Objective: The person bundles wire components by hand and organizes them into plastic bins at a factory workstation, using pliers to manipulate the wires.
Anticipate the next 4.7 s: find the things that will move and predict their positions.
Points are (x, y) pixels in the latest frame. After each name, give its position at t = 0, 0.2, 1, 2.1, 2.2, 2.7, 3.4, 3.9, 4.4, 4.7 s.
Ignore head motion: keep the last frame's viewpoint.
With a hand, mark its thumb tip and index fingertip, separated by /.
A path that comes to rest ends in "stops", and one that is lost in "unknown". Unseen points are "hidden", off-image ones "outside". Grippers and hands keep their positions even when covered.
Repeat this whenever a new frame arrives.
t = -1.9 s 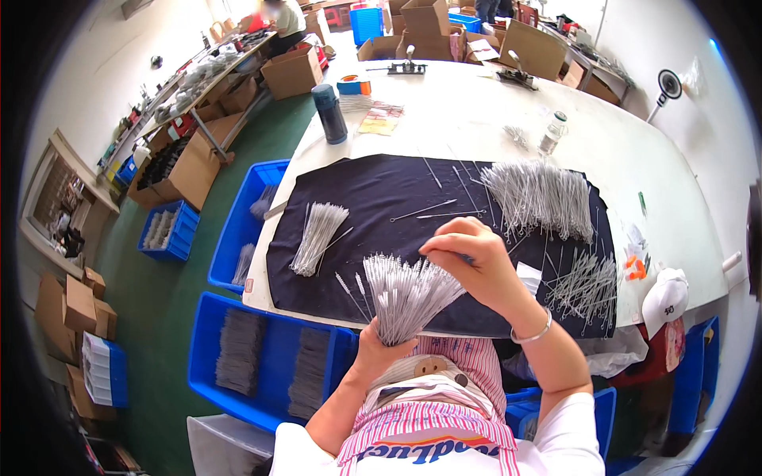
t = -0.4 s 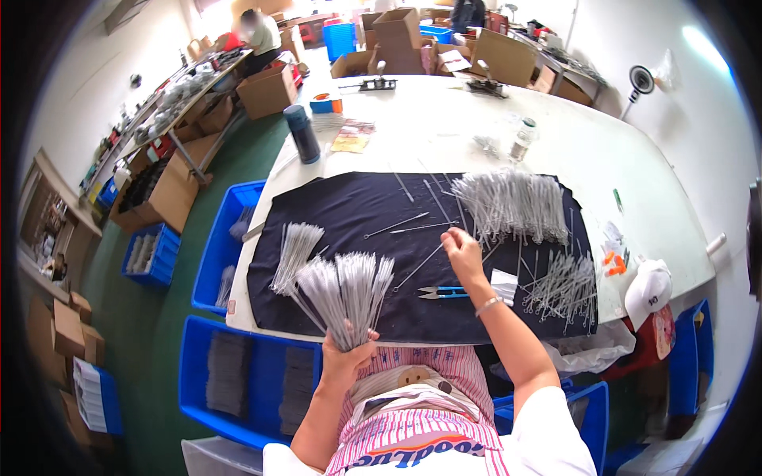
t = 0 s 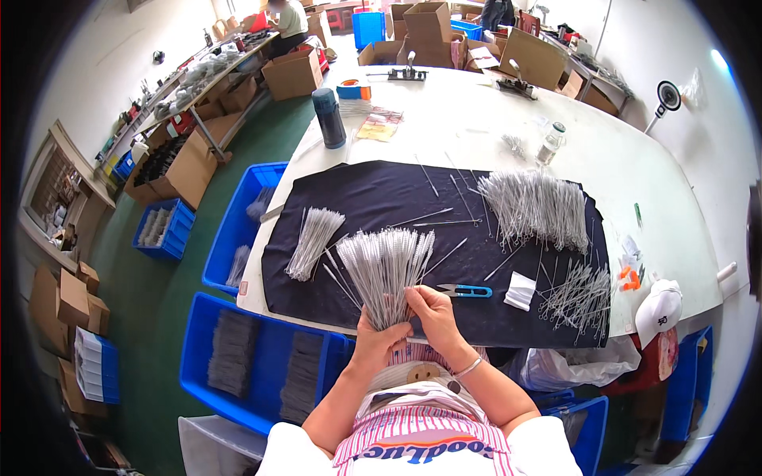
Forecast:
large bundle of wire brushes: (385, 274) (388, 277) (400, 282) (409, 293) (408, 293) (410, 290) (409, 283) (426, 287) stops
left hand: (409, 327)/(392, 299) (411, 327)/(391, 302) (418, 333)/(404, 304) (422, 343)/(408, 314) (421, 342)/(408, 315) (419, 341)/(403, 313) (422, 338)/(410, 303) (430, 336)/(406, 310) stops
right hand: (407, 295)/(401, 298) (413, 291)/(412, 289) (413, 300)/(413, 293) (462, 263)/(465, 234) (455, 263)/(453, 244) (459, 233)/(458, 239) (416, 299)/(414, 287) (427, 302)/(424, 286) stops

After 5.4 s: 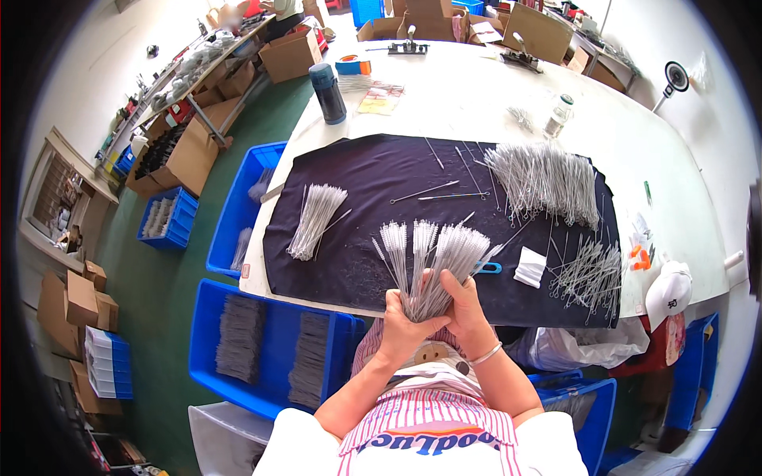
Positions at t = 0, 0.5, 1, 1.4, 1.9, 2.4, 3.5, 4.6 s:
large bundle of wire brushes: (429, 267) (420, 261) (416, 269) (413, 268) (410, 268) (417, 270) (417, 260) (398, 255)
left hand: (445, 317)/(414, 294) (440, 309)/(408, 294) (440, 307)/(408, 294) (439, 307)/(406, 295) (437, 307)/(404, 295) (437, 308)/(404, 295) (428, 309)/(419, 292) (432, 303)/(420, 289)
right hand: (445, 272)/(433, 271) (457, 255)/(478, 229) (423, 243)/(412, 232) (418, 248)/(415, 245) (410, 238)/(406, 223) (409, 224)/(409, 220) (494, 176)/(489, 178) (451, 214)/(446, 215)

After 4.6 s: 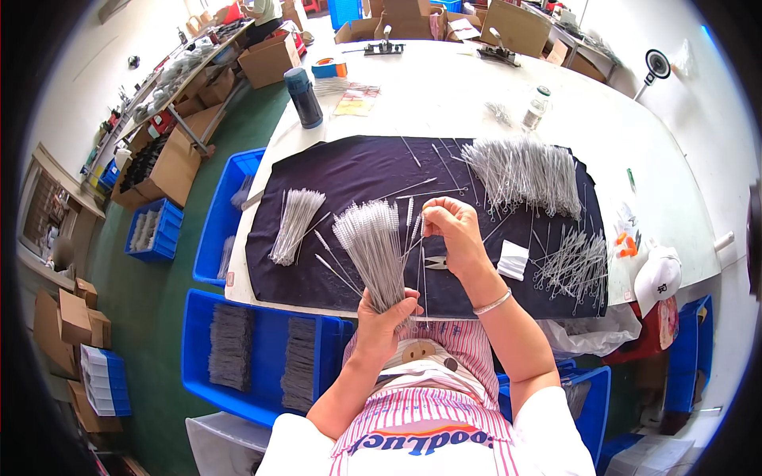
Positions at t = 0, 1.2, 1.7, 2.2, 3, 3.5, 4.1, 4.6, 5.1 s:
blue thread snips: (443, 263) (453, 260) (425, 243) (420, 238) (423, 232) (458, 261) (471, 259) stops
left hand: (412, 301)/(400, 287) (399, 308)/(389, 290) (400, 307)/(401, 300) (403, 309)/(406, 301) (403, 302)/(405, 294) (419, 290)/(411, 272) (406, 296)/(396, 282) (407, 307)/(393, 285) (415, 302)/(403, 276)
right hand: (427, 211)/(421, 212) (460, 265)/(462, 261) (426, 251)/(421, 239) (417, 246)/(418, 234) (421, 241)/(421, 234) (457, 262)/(468, 255) (442, 269)/(446, 274) (399, 263)/(395, 254) (408, 252)/(408, 253)

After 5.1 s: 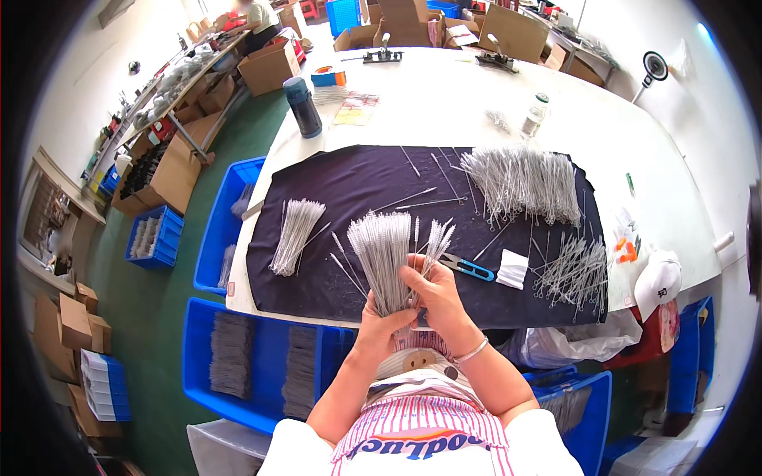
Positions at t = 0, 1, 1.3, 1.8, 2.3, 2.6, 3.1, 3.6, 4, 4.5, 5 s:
large bundle of wire brushes: (387, 259) (376, 250) (368, 253) (353, 257) (350, 260) (354, 264) (379, 259) (322, 271) (298, 266) (339, 243) (330, 240)
small bundle of wire brushes: hidden hidden hidden (423, 244) (438, 256) (440, 256) (444, 259) (469, 263) (469, 254) (420, 286) (469, 288)
left hand: (415, 313)/(403, 287) (410, 299)/(387, 273) (399, 297)/(377, 277) (400, 295)/(379, 282) (402, 296)/(385, 281) (407, 298)/(392, 286) (415, 300)/(403, 288) (374, 280)/(369, 279) (345, 269)/(338, 270) (382, 267)/(372, 267) (369, 259)/(364, 254)
right hand: (408, 264)/(408, 264) (397, 261)/(400, 253) (399, 251)/(398, 254) (395, 255)/(394, 256) (419, 250)/(413, 256) (422, 253)/(417, 260) (427, 255)/(424, 261) (466, 247)/(461, 250) (454, 243)/(454, 245) (403, 285)/(404, 296) (454, 285)/(453, 297)

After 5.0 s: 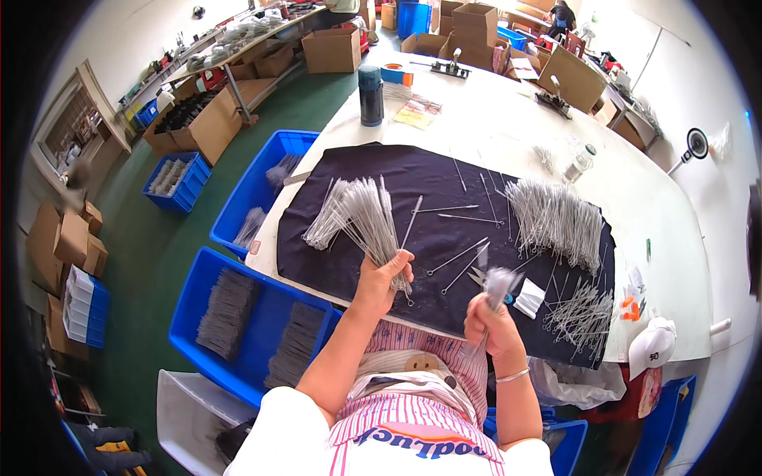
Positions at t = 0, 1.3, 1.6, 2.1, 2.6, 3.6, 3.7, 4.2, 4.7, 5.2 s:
large bundle of wire brushes: (374, 226) (424, 236) (420, 237) (416, 237) (398, 239) (388, 243) (386, 244) (385, 245) stops
small bundle of wire brushes: (492, 303) (463, 260) (463, 261) (463, 261) (461, 261) stops
left hand: (408, 254)/(402, 248) (436, 280)/(428, 270) (430, 276)/(427, 272) (436, 282)/(429, 273) (424, 278)/(413, 276) (419, 281)/(407, 276) stops
right hand: (479, 297)/(476, 308) (442, 257)/(438, 257) (446, 257)/(441, 256) (443, 258)/(441, 263) (446, 255)/(443, 259) (439, 258)/(438, 258) stops

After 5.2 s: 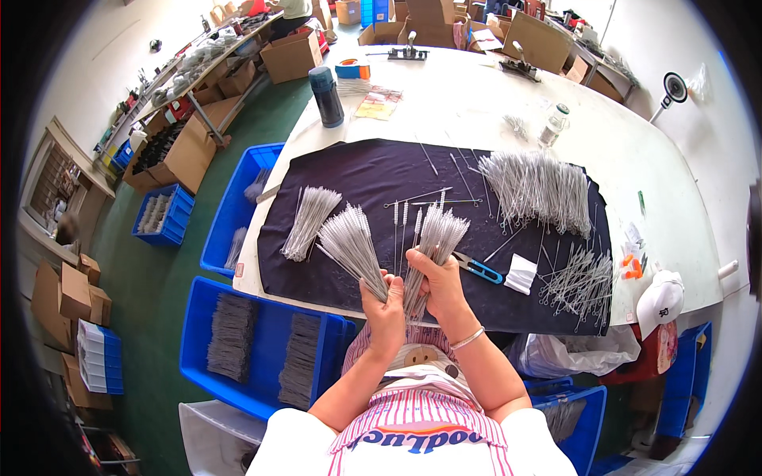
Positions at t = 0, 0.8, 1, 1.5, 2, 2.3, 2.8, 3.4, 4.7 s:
large bundle of wire brushes: (355, 250) (345, 257) (350, 249) (331, 263) (371, 235) (392, 243) (390, 261) (381, 266) (400, 269)
left hand: (398, 279)/(386, 274) (391, 276)/(378, 271) (397, 271)/(386, 266) (382, 271)/(371, 269) (399, 266)/(393, 264) (408, 281)/(406, 266) (421, 291)/(410, 281) (413, 292)/(400, 286) (416, 314)/(409, 288)
right hand: (414, 251)/(414, 252) (421, 248)/(422, 247) (423, 245)/(423, 245) (421, 244)/(421, 245) (415, 238)/(416, 245) (414, 239)/(412, 242) (425, 237)/(420, 242) (419, 244)/(418, 240) (415, 262)/(412, 255)

